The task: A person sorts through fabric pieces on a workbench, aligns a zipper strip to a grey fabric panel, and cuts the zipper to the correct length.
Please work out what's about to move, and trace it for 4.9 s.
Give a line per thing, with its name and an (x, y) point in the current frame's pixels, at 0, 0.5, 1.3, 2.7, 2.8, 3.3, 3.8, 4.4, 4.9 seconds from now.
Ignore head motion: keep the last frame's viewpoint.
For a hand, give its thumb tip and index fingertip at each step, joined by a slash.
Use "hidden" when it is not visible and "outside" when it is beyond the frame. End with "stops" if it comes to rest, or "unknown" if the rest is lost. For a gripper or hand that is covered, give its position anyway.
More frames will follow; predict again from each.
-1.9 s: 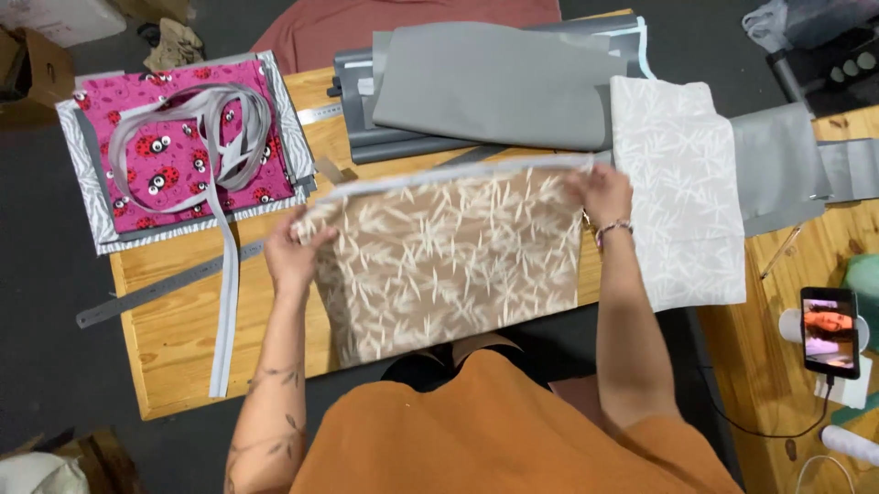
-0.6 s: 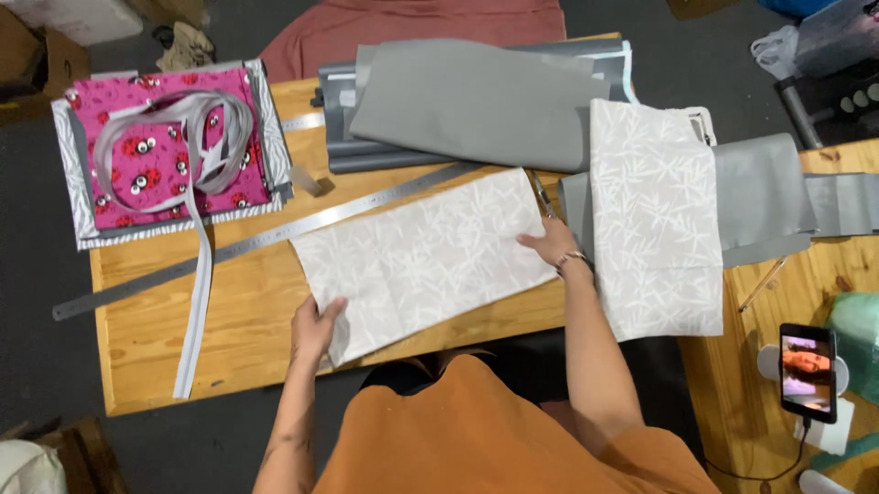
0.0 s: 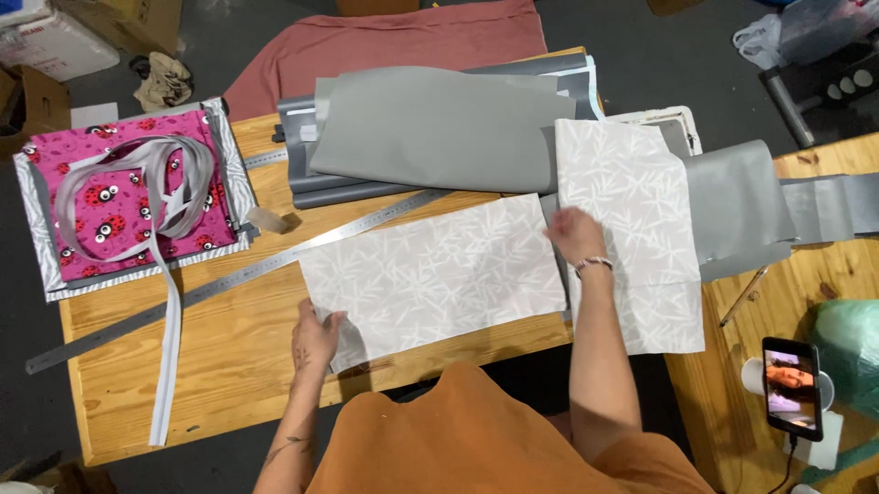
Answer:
beige leaf-print fabric with zipper edge: (433, 279) (427, 279) (431, 268) (353, 332) (353, 329) (405, 279) (433, 268) (420, 277) (401, 285)
beige leaf-print fabric piece: (635, 233) (635, 233) (635, 233) (635, 233) (635, 233) (635, 233) (611, 238) (575, 170) (418, 135)
plain grey fabric panel: (437, 128) (423, 130) (440, 127) (443, 192) (446, 189) (415, 129) (424, 139) stops
left hand: (343, 312)/(317, 301) (435, 345)/(437, 317) (418, 317)/(432, 313) (431, 329)/(444, 326) (430, 330)/(445, 328) (433, 328)/(443, 325) (444, 331)/(450, 328) (449, 329)/(457, 324) (450, 331)/(458, 325)
right hand: (546, 232)/(552, 221) (478, 116)/(494, 83) (503, 145)/(497, 143) (505, 261)/(503, 258) (504, 258)/(501, 253) (481, 93)/(476, 67) (628, 217)/(693, 207) (602, 160)/(590, 151) (433, 100)/(424, 58)

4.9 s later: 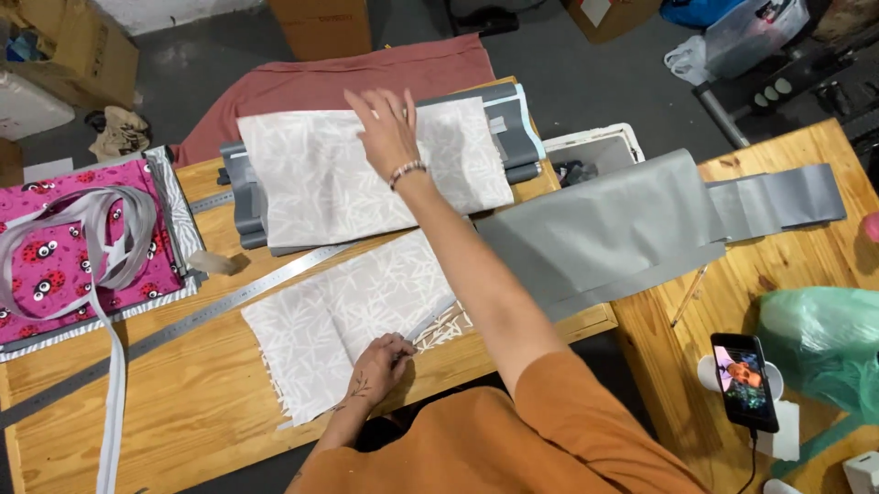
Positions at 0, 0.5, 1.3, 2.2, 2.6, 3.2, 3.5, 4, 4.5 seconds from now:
beige leaf-print fabric with zipper edge: (350, 316) (383, 302) (370, 302) (361, 313) (359, 328) stops
grey lining fabric with zipper edge: (597, 233) (607, 232) (599, 247) outside outside outside outside outside (337, 455)
left hand: (406, 358)/(413, 351) (404, 354)/(416, 347) (395, 344)/(405, 337) (362, 375)/(380, 350) outside outside outside outside (269, 444)/(277, 436)
right hand: (366, 134)/(351, 96) (556, 255)/(585, 251) (641, 219)/(680, 190) outside outside outside outside outside (437, 394)/(438, 384)

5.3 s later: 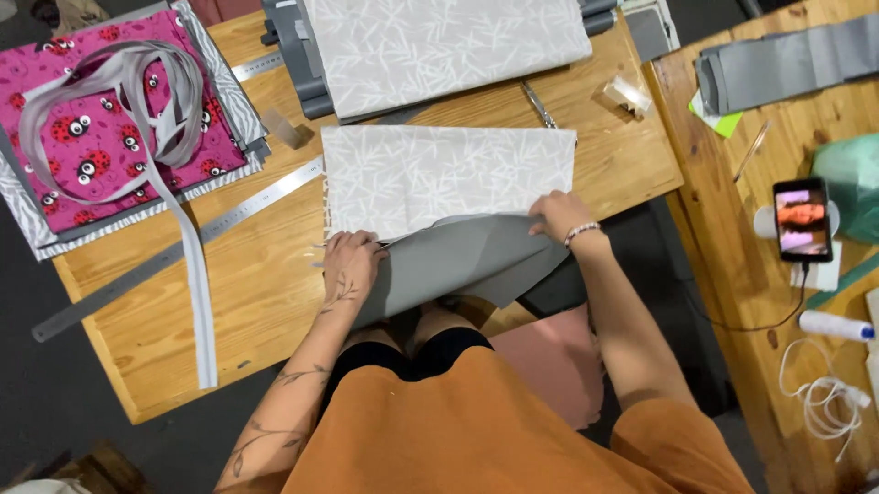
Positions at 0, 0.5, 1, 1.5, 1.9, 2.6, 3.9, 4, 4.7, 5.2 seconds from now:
beige leaf-print fabric with zipper edge: (446, 176) (463, 225) (443, 358) (439, 444) (540, 414) (357, 198) (378, 257) (375, 255) (387, 251) (458, 82)
grey lining fabric with zipper edge: (453, 263) (471, 299) (460, 461) outside outside (360, 286) (212, 287) (213, 284) (228, 280) (305, 74)
left hand: (388, 256)/(378, 256) (383, 307)/(383, 304) (347, 458)/(353, 457) outside (167, 409)/(155, 402) (225, 264)/(234, 259) (230, 272)/(207, 274) (236, 270)/(210, 270) (284, 287)/(264, 276) (361, 93)/(331, 91)
right hand: (531, 231)/(531, 219) (580, 268)/(572, 268) (610, 400)/(590, 399) (628, 463)/(627, 473) (545, 281)/(548, 289) (482, 173)/(469, 164) (483, 178)/(504, 170) (462, 186)/(485, 168) (473, 212)/(488, 195) (569, 30)/(588, 14)

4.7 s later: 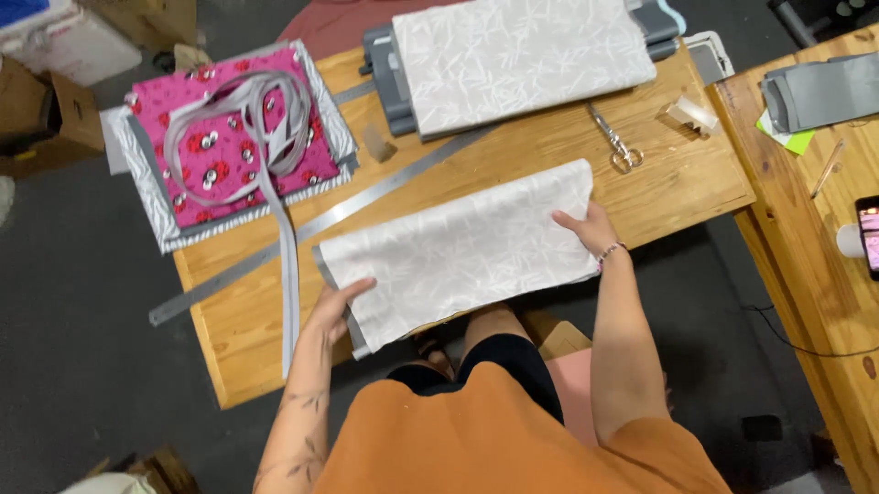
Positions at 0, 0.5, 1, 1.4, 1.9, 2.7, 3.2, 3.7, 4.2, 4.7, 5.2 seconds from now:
beige leaf-print fabric with zipper edge: (460, 254) (533, 100) (511, 44) (511, 31) outside (512, 0) (526, 25) (509, 31) stops
beige leaf-print fabric piece: (522, 62) (522, 62) (522, 62) (522, 62) (557, 87) (591, 112) (610, 142) (658, 203) (717, 205) (651, 148) (646, 117)
plain grey fabric panel: hidden hidden hidden hidden hidden hidden hidden (758, 175) (862, 170) (836, 112) outside
grey lining fabric with zipper edge: (327, 268) (472, 20) (603, 20) outside outside outside outside stops
left hand: (368, 281)/(347, 273) (454, 105)/(425, 106) (498, 51)/(463, 11) (578, 61)/(591, 14) outside outside (610, 55)/(615, 12) (648, 63)/(624, 39) (614, 137)/(583, 158) (564, 84)/(567, 76) (613, 5)/(603, 7)
right hand: (547, 215)/(560, 201) (642, 49)/(658, 36) (636, 4)/(640, 3) outside (622, 58)/(639, 62) (677, 95)/(670, 66) (697, 117)/(689, 118) (779, 200)/(768, 166) (783, 204)/(784, 183) (784, 194)/(785, 185) (746, 183)/(763, 182)

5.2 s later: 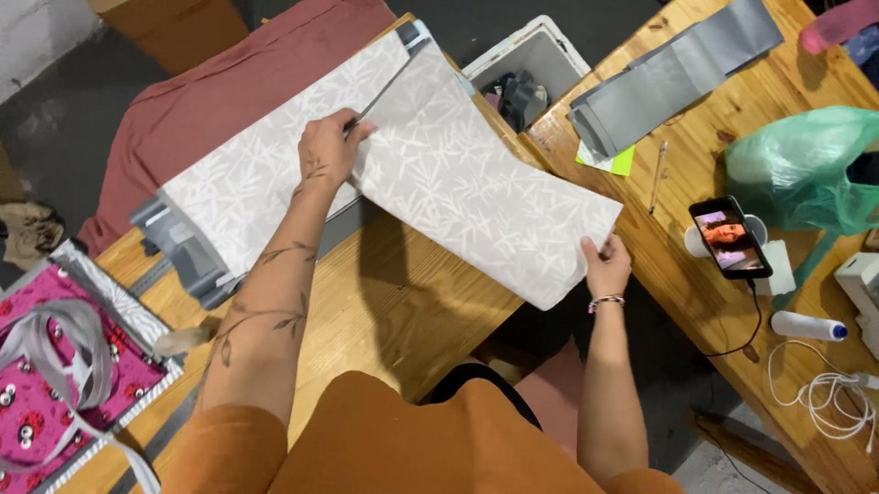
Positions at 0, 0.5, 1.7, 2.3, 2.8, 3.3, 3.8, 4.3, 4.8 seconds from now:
beige leaf-print fabric piece: (474, 185) (485, 181) (511, 166) (528, 168) (546, 160) stops
plain grey fabric panel: (385, 89) (360, 163) (454, 215) (448, 221) (365, 334) (382, 407) (463, 448) (500, 485) (500, 445)
left hand: (369, 130)/(361, 131) (443, 198)/(442, 183) (426, 219)/(426, 214) (427, 200)/(403, 201) (341, 336)/(338, 311) (386, 459)/(380, 444) outside/(452, 475) (433, 476)/(410, 404) (401, 482)/(403, 455)
right hand: (581, 237)/(597, 229) (601, 237)/(602, 243) (599, 219)/(613, 220) (612, 224)/(632, 229) (496, 264)/(511, 250) (456, 345)/(460, 331) (541, 388)/(537, 382) (595, 426)/(583, 432) (604, 353)/(598, 349)

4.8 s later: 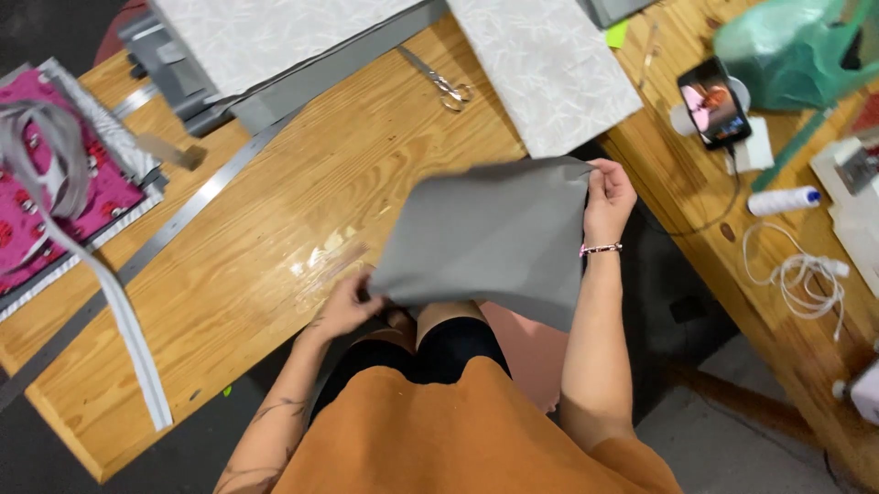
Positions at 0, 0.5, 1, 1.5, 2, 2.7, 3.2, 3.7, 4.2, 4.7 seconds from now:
plain grey fabric panel: (488, 236) (351, 220) (352, 206) (336, 204) (324, 199) stops
long grey zipper strip: (38, 172) (38, 172) (38, 172) (38, 172) (38, 172) (57, 186) (66, 208) (76, 207) (78, 204) (84, 208)
left hand: (385, 302)/(388, 277) (276, 209)/(272, 198) (302, 198)/(291, 173) (355, 221)/(321, 192) (182, 251)/(155, 251) (200, 244)/(178, 232) (151, 266)/(134, 263) (194, 256)/(176, 257) (191, 255)/(179, 259) (198, 258)/(182, 263)
right hand: (592, 169)/(587, 161) (488, 203)/(489, 196) (476, 195)/(488, 192) (460, 179)/(476, 178) (360, 142)/(365, 117) (240, 243)/(239, 245) (366, 163)/(369, 162) (404, 119)/(411, 93) (380, 147)/(384, 110) (379, 151)/(390, 112)

